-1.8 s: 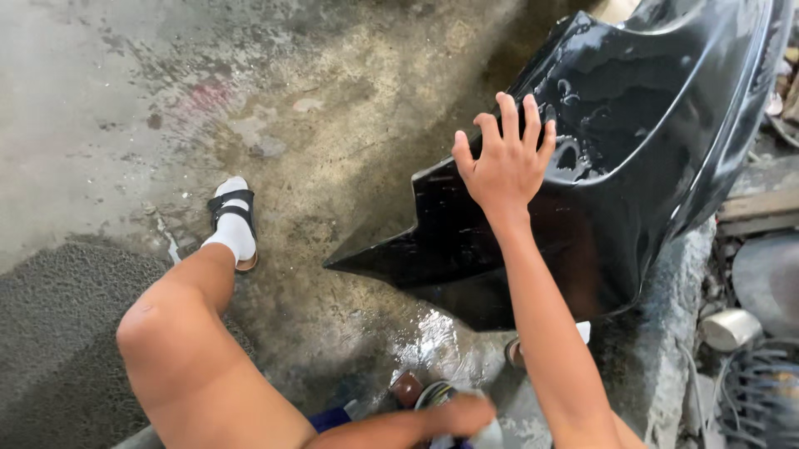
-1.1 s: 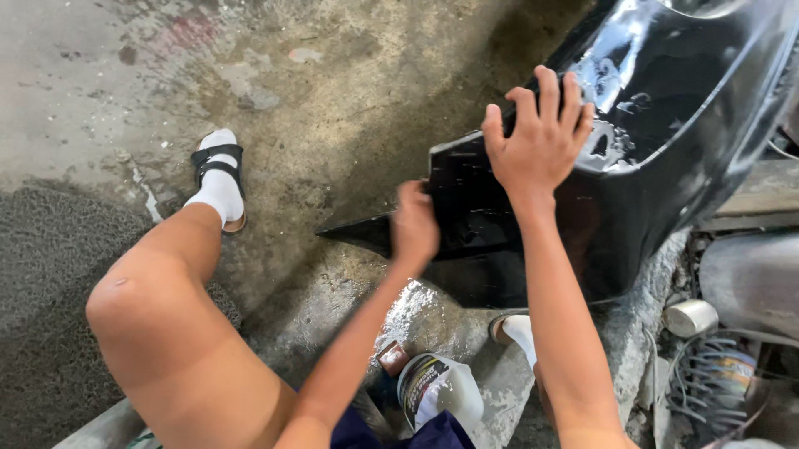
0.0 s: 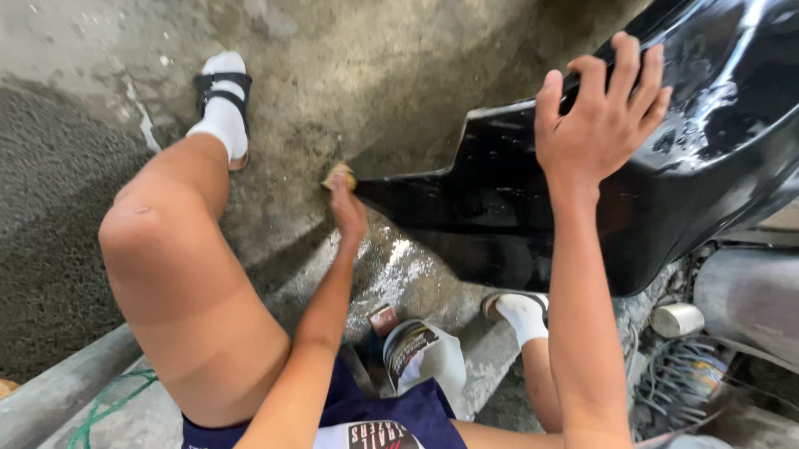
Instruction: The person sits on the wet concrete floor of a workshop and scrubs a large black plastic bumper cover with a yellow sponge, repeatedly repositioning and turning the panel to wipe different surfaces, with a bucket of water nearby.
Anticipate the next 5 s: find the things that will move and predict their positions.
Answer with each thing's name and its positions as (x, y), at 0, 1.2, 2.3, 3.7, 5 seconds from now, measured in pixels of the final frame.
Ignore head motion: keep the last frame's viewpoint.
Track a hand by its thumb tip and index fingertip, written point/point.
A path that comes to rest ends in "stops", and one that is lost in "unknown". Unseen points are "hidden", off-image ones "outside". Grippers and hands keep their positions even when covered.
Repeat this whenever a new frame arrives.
black plastic bumper cover: (630, 168) (623, 235) (573, 205) (536, 219) (535, 212)
yellow and black sanding pad: (338, 178) (464, 266) (431, 357) (455, 265) (455, 268)
left hand: (342, 171)/(334, 136) (472, 257)/(477, 232) (444, 231)/(431, 176) (460, 207)/(437, 160) (462, 205)/(439, 156)
right hand: (558, 84)/(572, 80) (526, 167)/(557, 143) (424, 350)/(424, 354) (485, 248)/(473, 231) (508, 286)/(491, 236)

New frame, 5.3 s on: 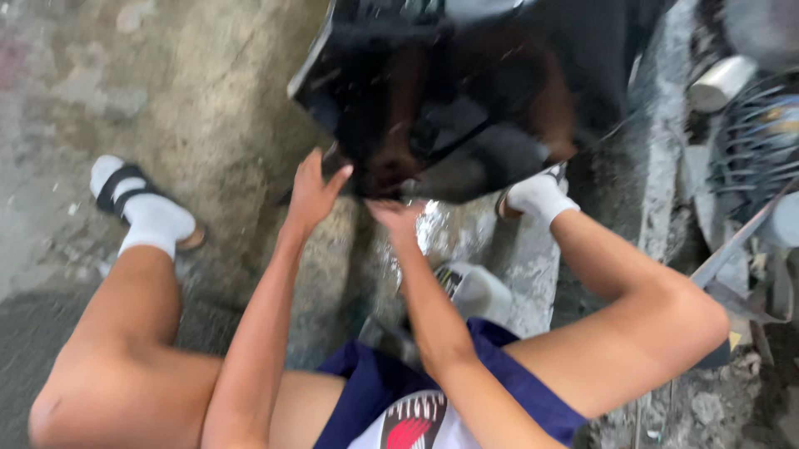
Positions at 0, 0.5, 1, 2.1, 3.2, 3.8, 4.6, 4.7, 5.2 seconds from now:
black plastic bumper cover: (462, 81) (460, 82) (468, 100) (452, 101) (448, 116) (453, 117) (455, 109) (458, 98) (455, 105)
yellow and black sanding pad: (392, 200) (417, 202) (359, 202) (414, 202) (428, 199) (402, 203) (350, 196) (379, 196) (399, 197)
left hand: (374, 146)/(325, 114) (374, 148)/(327, 118) (373, 149)/(328, 119) (376, 150)/(337, 119) (371, 151)/(339, 130) (371, 152)/(337, 126) (373, 151)/(342, 134) (374, 151)/(345, 132) (371, 150)/(324, 118)
right hand: (447, 179)/(384, 145) (459, 186)/(417, 156) (407, 184)/(368, 181) (479, 176)/(430, 140) (449, 172)/(457, 172) (437, 159)/(426, 144) (377, 164)/(337, 155) (423, 163)/(374, 148) (449, 158)/(381, 160)

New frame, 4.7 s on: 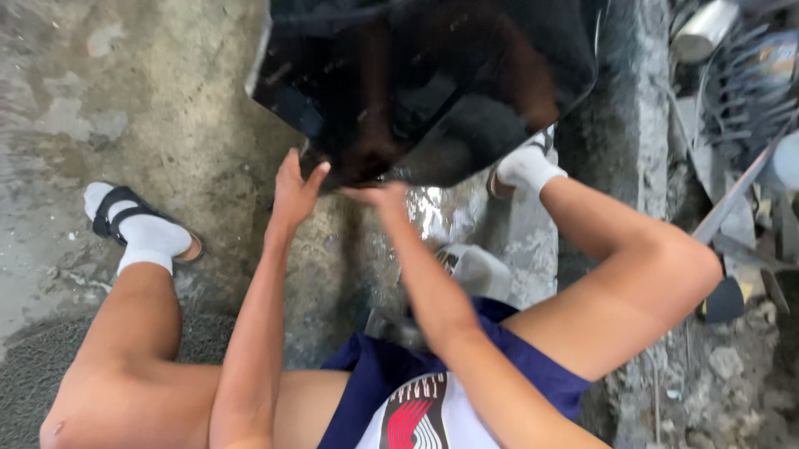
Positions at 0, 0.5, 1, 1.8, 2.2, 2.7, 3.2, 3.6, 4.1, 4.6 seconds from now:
black plastic bumper cover: (424, 75) (424, 83) (435, 59) (437, 50) (439, 33) (434, 56) (417, 50) (413, 61) (416, 44) (418, 35)
yellow and black sanding pad: (366, 186) (385, 185) (400, 170) (387, 170) (390, 154) (398, 156) (400, 172) (422, 159) (413, 170) (440, 156)
left hand: (348, 139)/(319, 124) (346, 138)/(297, 113) (342, 131)/(290, 101) (335, 133)/(294, 109) (343, 141)/(295, 112) (339, 148)/(299, 129) (339, 149)/(309, 134) (334, 152)/(309, 143) (338, 143)/(289, 118) (330, 155)/(306, 153)
right hand: (404, 148)/(354, 139) (429, 139)/(362, 150) (440, 147)/(369, 150) (427, 140)/(362, 144) (449, 118)/(364, 104) (464, 131)/(383, 139) (474, 131)/(403, 119) (484, 132)/(415, 137) (471, 145)/(411, 152) (502, 136)/(437, 134)

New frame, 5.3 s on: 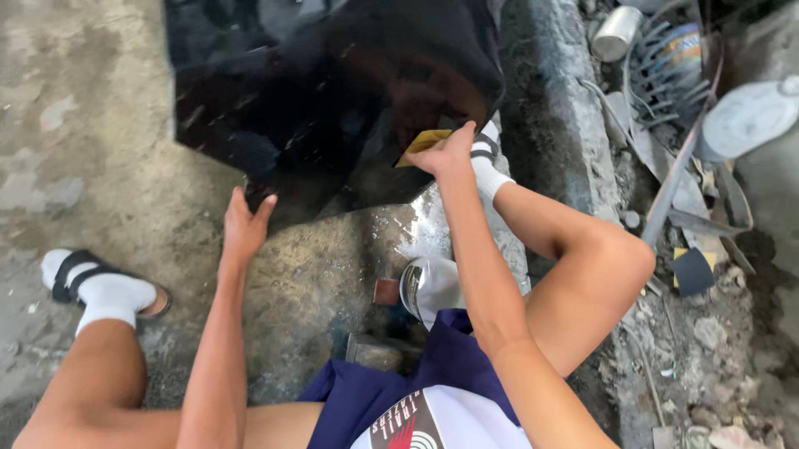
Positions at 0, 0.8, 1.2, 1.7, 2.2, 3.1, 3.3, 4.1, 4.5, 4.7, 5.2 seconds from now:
black plastic bumper cover: (331, 90) (334, 102) (314, 91) (294, 76) (300, 30) (285, 27) (298, 19) (346, 12) (357, 15) (356, 5) (367, 2)
yellow and black sanding pad: (424, 145) (438, 144) (422, 174) (439, 167) (413, 198) (483, 93) (488, 99) (334, 55) (297, 101) (260, 148) outside
left hand: (280, 184)/(254, 179) (275, 189)/(252, 179) (276, 194)/(253, 181) (269, 196)/(247, 178) (262, 197)/(236, 177) (265, 193)/(246, 179) (272, 186)/(248, 171) (277, 179)/(245, 164) (278, 181)/(256, 176) (278, 184)/(254, 168) (279, 185)/(254, 163)
right hand: (474, 112)/(418, 118) (498, 113)/(434, 102) (476, 144)/(424, 138) (485, 138)/(456, 133) (451, 168)/(438, 166) (466, 89)/(499, 77) (488, 79)/(506, 78) (310, 127)/(330, 62) (317, 166)/(298, 116) (300, 205)/(257, 155) outside

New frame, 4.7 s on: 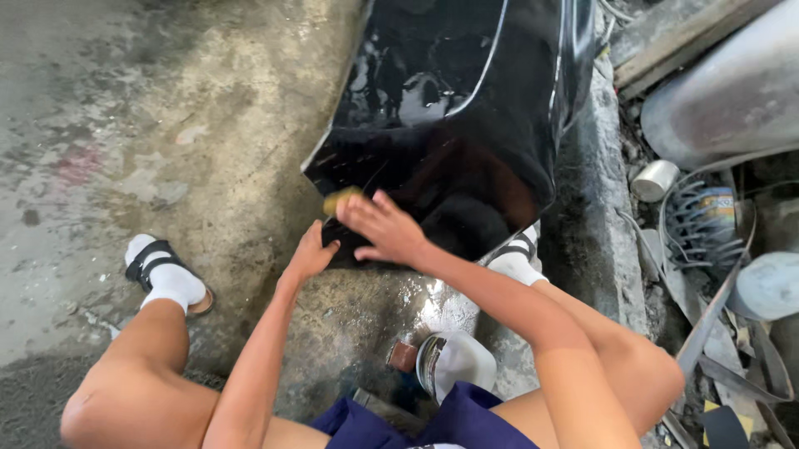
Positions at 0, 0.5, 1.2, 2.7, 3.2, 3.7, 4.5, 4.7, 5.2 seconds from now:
black plastic bumper cover: (449, 118) (450, 117) (449, 96) (443, 95) (441, 105) (446, 105) (447, 105) (452, 98) (445, 111)
yellow and black sanding pad: (343, 202) (446, 70) outside (467, 34) outside (525, 64) (522, 55) outside (518, 75)
right hand: (358, 256)/(340, 207) (417, 83)/(454, 43) (387, 3)/outside (457, 47)/(472, 2) outside (522, 87)/(536, 59) (513, 57)/(542, 39) outside (503, 92)/(521, 58)

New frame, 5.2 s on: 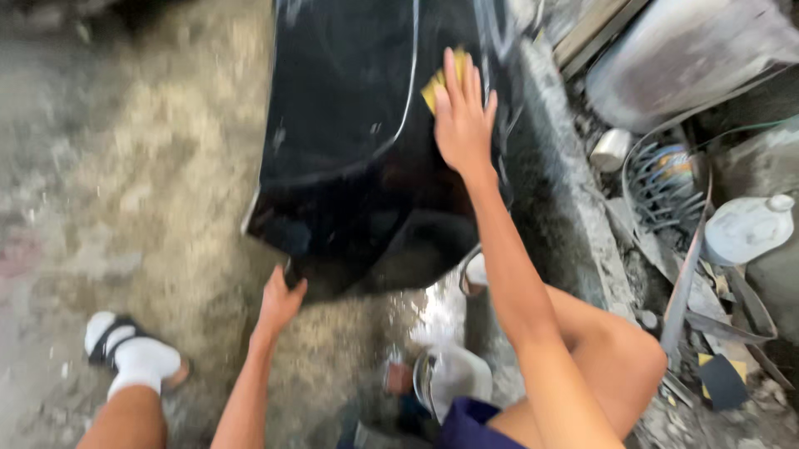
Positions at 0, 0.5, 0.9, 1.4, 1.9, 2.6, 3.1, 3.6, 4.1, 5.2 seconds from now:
black plastic bumper cover: (375, 137) (381, 142) (379, 123) (370, 110) (374, 141) (381, 176) (398, 200) stops
yellow and black sanding pad: (446, 82) (409, 127) (331, 138) (285, 209) (426, 299) (443, 370) (467, 205) (551, 277) (512, 287) (543, 252)
white cloth rag: hidden hidden hidden hidden hidden hidden (448, 387) (448, 387) (450, 406) hidden
left hand: (309, 274)/(286, 258) (312, 272)/(290, 258) (313, 267)/(293, 259) (318, 264)/(291, 245) (318, 264)/(290, 240) (307, 272)/(280, 249) (366, 322)/(352, 323) (400, 366)/(395, 365) (457, 399)/(454, 395) unknown
right hand: (434, 102)/(446, 65) (389, 170)/(399, 136) (328, 183)/(329, 150) (310, 191)/(288, 167) (433, 302)/(428, 301) (442, 362)/(437, 350) (486, 207)/(480, 191) (565, 279)/(557, 267) (524, 281)/(518, 267) (561, 246)/(552, 229)

